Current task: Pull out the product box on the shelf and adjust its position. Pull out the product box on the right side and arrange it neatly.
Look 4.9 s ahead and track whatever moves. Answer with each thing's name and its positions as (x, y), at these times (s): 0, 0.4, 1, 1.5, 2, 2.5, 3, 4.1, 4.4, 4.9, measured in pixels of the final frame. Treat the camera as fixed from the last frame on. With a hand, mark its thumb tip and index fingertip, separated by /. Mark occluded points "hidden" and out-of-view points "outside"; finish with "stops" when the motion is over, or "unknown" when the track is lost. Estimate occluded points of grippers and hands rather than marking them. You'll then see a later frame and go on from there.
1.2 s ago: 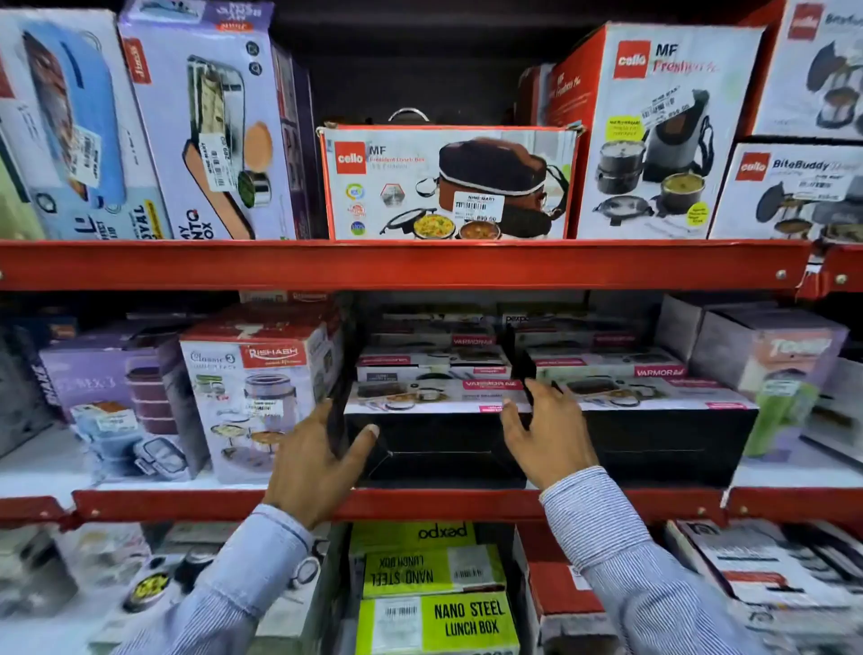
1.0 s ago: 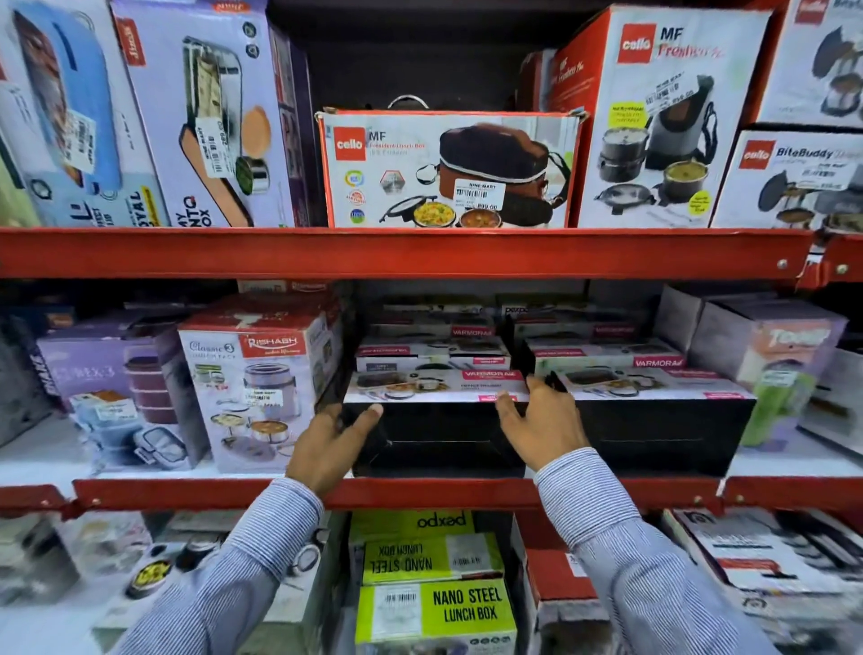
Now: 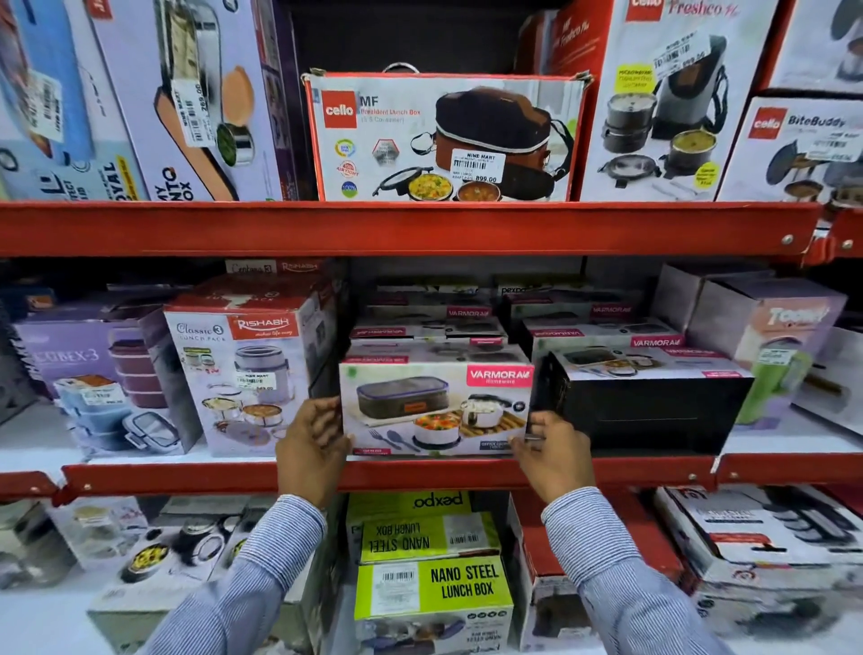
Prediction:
white Varmora lunch box carton: (649, 401) (649, 401) (649, 401) (649, 401) (649, 401) (655, 401) (672, 366) (638, 402) (640, 404) (647, 406)
left hand: (349, 446)/(340, 410) (354, 450)/(339, 411) (358, 447)/(340, 415) (367, 437)/(356, 413) (624, 426)/(577, 387) (641, 374)/(571, 366) (611, 381)/(581, 367) (576, 430)/(550, 408) (576, 432)/(553, 414) (578, 437)/(562, 419)
right hand: (510, 440)/(520, 425) (516, 442)/(524, 426) (517, 451)/(531, 427) (567, 463)/(560, 435) (755, 420)/(772, 397) (761, 379)/(752, 367) (775, 385)/(778, 366) (723, 431)/(719, 409) (729, 435)/(726, 412) (732, 441)/(732, 417)

